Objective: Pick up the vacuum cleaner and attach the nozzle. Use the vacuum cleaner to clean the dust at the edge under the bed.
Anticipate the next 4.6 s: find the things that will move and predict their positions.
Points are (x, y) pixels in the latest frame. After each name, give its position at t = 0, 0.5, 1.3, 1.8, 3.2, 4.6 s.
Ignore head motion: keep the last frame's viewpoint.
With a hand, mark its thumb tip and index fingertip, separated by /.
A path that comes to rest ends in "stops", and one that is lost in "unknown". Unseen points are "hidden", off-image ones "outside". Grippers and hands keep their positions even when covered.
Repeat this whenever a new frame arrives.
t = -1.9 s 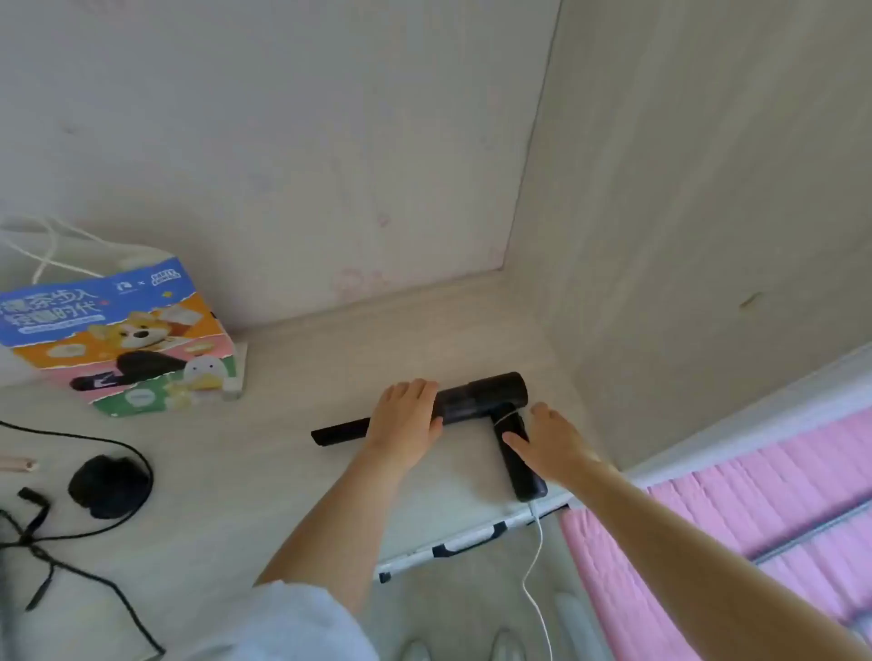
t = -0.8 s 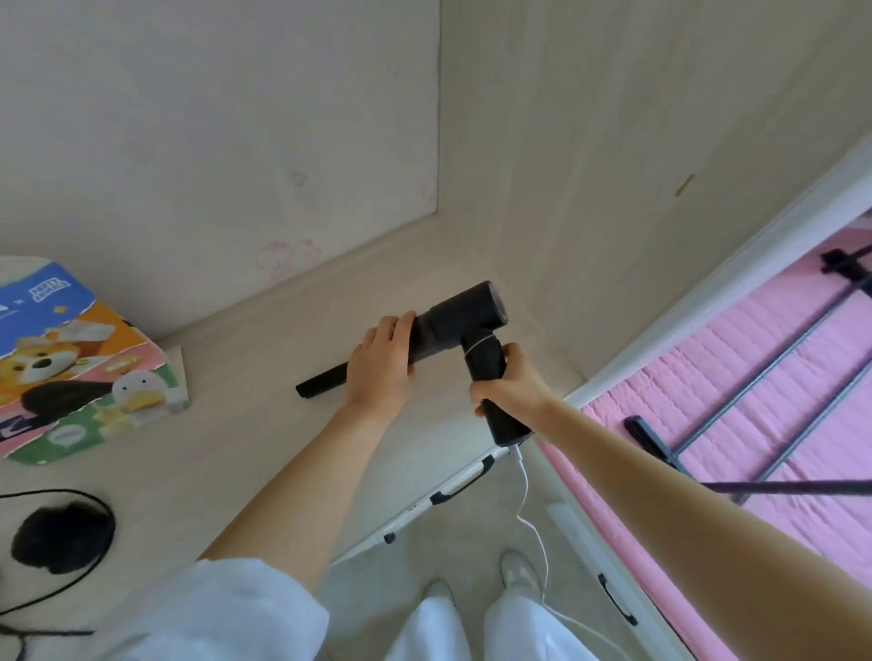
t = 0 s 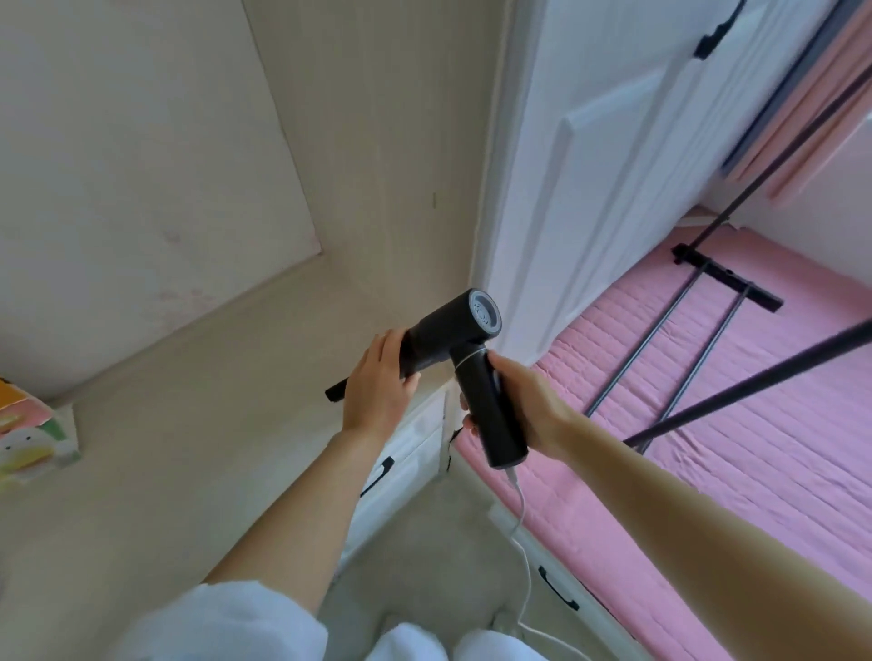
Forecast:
black handheld vacuum cleaner: (447, 335) (563, 387) (514, 472) (486, 512) (462, 520) (469, 509)
left hand: (416, 372)/(407, 333) (532, 427)/(520, 389) (496, 497)/(492, 467) (478, 483)/(485, 464) (483, 474)/(487, 456) (483, 476)/(486, 458)
right hand: (485, 359)/(463, 389) (616, 414)/(595, 443) (529, 483)/(529, 503) (487, 521)/(496, 533) (462, 533)/(469, 537) (471, 527)/(476, 525)

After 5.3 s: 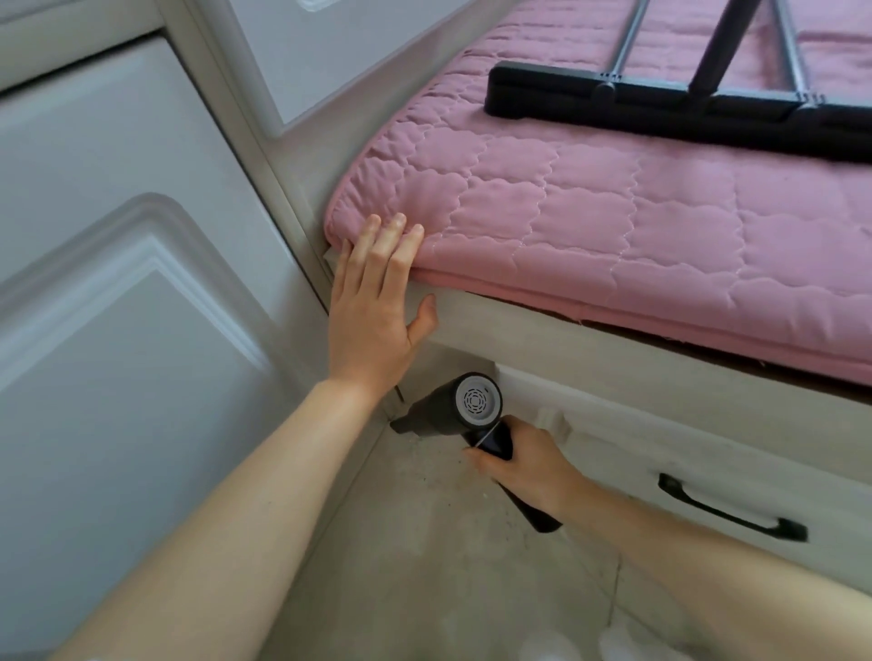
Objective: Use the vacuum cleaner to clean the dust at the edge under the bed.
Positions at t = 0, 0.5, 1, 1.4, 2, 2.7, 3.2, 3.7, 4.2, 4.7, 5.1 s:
black handheld vacuum cleaner: (452, 412) (456, 409) (471, 400) (455, 398) (466, 399) (473, 410) (464, 419) (453, 429) (447, 439) (443, 460) (474, 433)
left hand: (423, 289)/(413, 228) (423, 257)/(414, 214) (468, 233)/(473, 191) (471, 236)/(474, 190) (470, 244)/(470, 190) (469, 246)/(468, 194) stops
right hand: (464, 448)/(484, 438) (461, 439)/(469, 415) (476, 428)/(486, 408) (454, 423)/(473, 394) (470, 423)/(484, 393) (480, 435)/(490, 409) (475, 444)/(484, 421) (463, 458)/(469, 429) (459, 470)/(462, 439) (460, 493)/(462, 465) (488, 467)/(488, 437)

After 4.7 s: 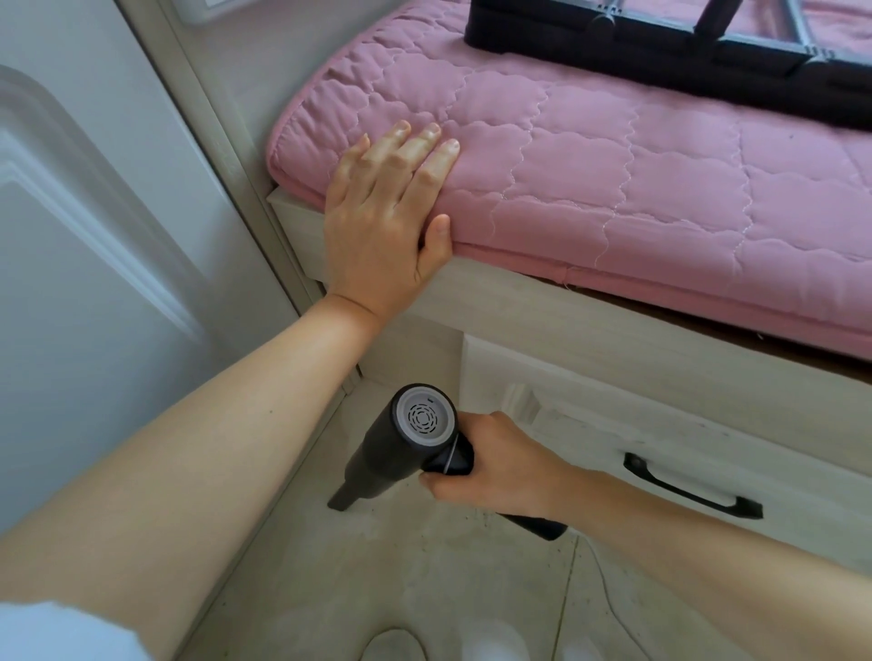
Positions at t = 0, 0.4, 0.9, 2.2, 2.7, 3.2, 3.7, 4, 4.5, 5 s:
black handheld vacuum cleaner: (402, 439) (438, 410) (464, 416) (474, 461) (487, 426) (472, 415) (477, 411) (467, 406) (492, 411) (512, 407)
right hand: (420, 475)/(423, 445) (452, 447)/(452, 414) (476, 457)/(476, 418) (502, 498)/(488, 472) (498, 465)/(497, 421) (484, 457)/(490, 401) (486, 449)/(492, 391) (474, 445)/(485, 389) (499, 451)/(506, 394) (519, 444)/(522, 391)

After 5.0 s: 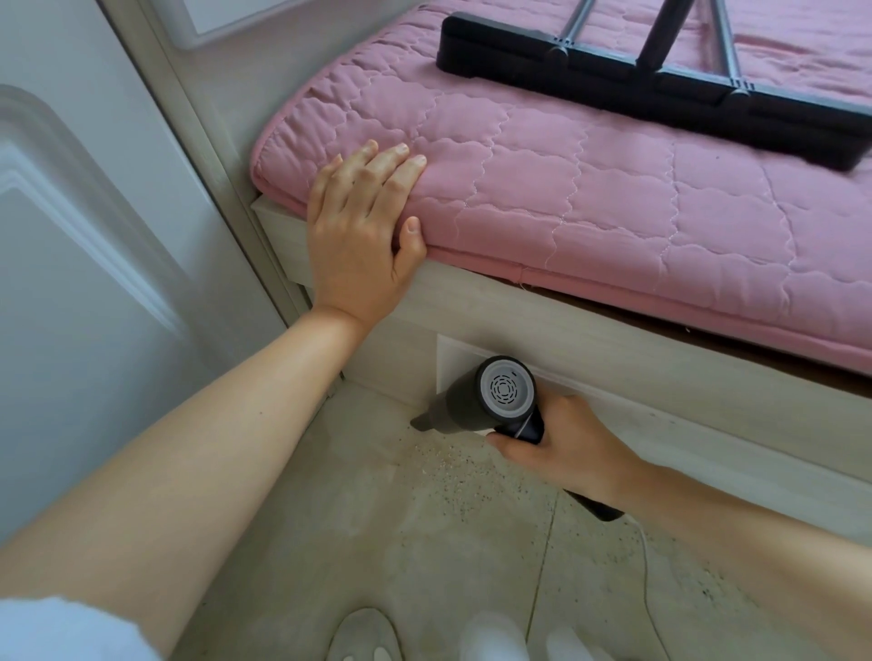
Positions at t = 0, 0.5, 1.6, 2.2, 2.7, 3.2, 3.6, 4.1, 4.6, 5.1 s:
black handheld vacuum cleaner: (481, 401) (477, 402) (456, 436) (497, 439) (499, 452) (481, 489) (491, 469) (524, 445) (514, 435) (506, 432)
left hand: (405, 201)/(410, 153) (406, 203)/(411, 152) (481, 221)/(483, 167) (484, 225)/(482, 166) stops
right hand: (487, 435)/(491, 386) (483, 437)/(483, 391) (470, 471)/(467, 429) (513, 475)/(507, 442) (517, 491)/(507, 454) (504, 522)/(492, 490) (512, 504)/(501, 468) (543, 484)/(534, 454) (529, 475)/(523, 438) (521, 472)/(513, 427)

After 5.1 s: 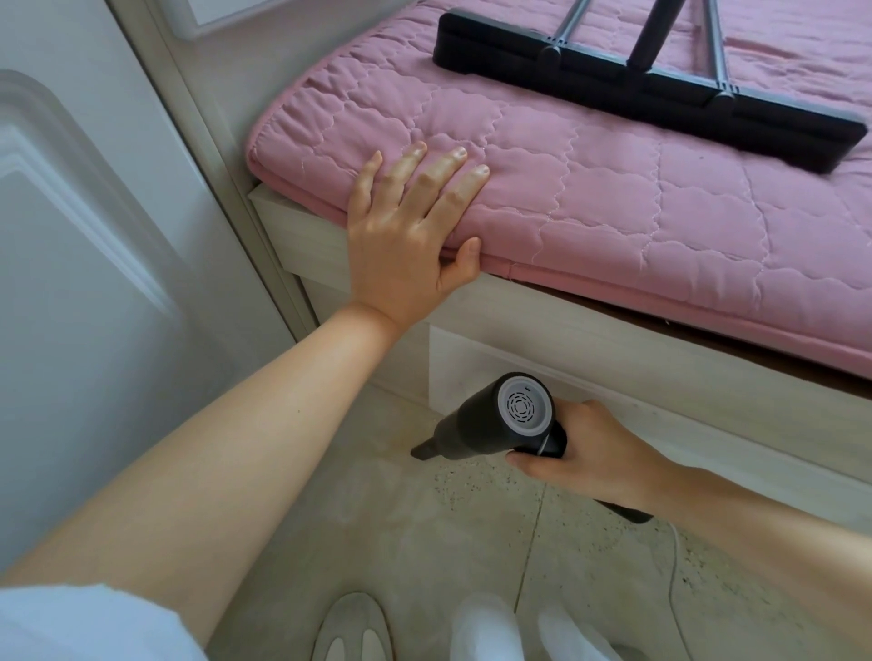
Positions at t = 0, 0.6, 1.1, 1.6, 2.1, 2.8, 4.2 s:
black handheld vacuum cleaner: (495, 420) (505, 412) (516, 421) (517, 420) (497, 427) (510, 420) (555, 460)
left hand: (474, 218)/(469, 159) (474, 216)/(470, 163) (467, 228)/(467, 172) (497, 217)/(476, 156) (511, 226)/(487, 154) (525, 207)/(509, 137) (597, 220)/(579, 159)
right hand: (507, 458)/(502, 415) (513, 450)/(513, 401) (529, 459)/(522, 407) (529, 462)/(521, 411) (508, 468)/(511, 418) (524, 460)/(517, 402) (573, 512)/(573, 478)

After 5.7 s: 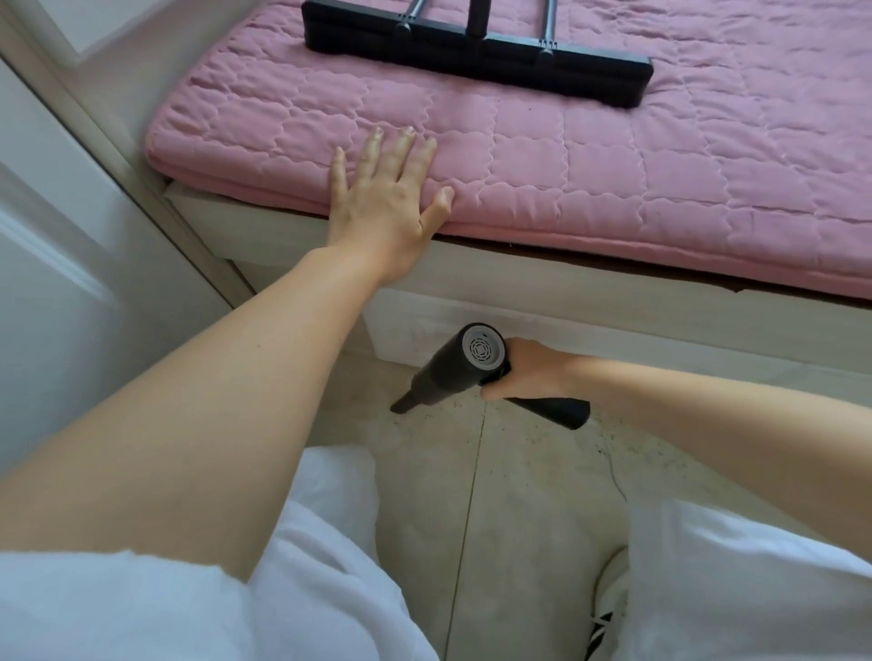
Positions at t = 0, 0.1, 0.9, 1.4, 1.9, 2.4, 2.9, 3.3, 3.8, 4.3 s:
black handheld vacuum cleaner: (461, 364) (461, 371) (491, 384) (498, 381) (491, 372) (504, 367) (504, 370) (477, 379) (466, 387) (511, 387)
left hand: (442, 185)/(426, 133) (444, 190)/(426, 134) (472, 185)/(459, 127) (474, 190)/(457, 133) (475, 183)/(456, 135) (477, 185)/(456, 135) (480, 221)/(473, 148) (480, 226)/(475, 150) (482, 233)/(474, 151) (506, 243)/(496, 169)
right hand: (482, 394)/(475, 368) (484, 400)/(478, 376) (515, 413)/(505, 386) (524, 409)/(515, 386) (516, 403)/(504, 373) (522, 400)/(511, 369) (513, 402)/(509, 356) (484, 411)/(484, 365) (469, 418)/(480, 380) (515, 419)/(514, 365)

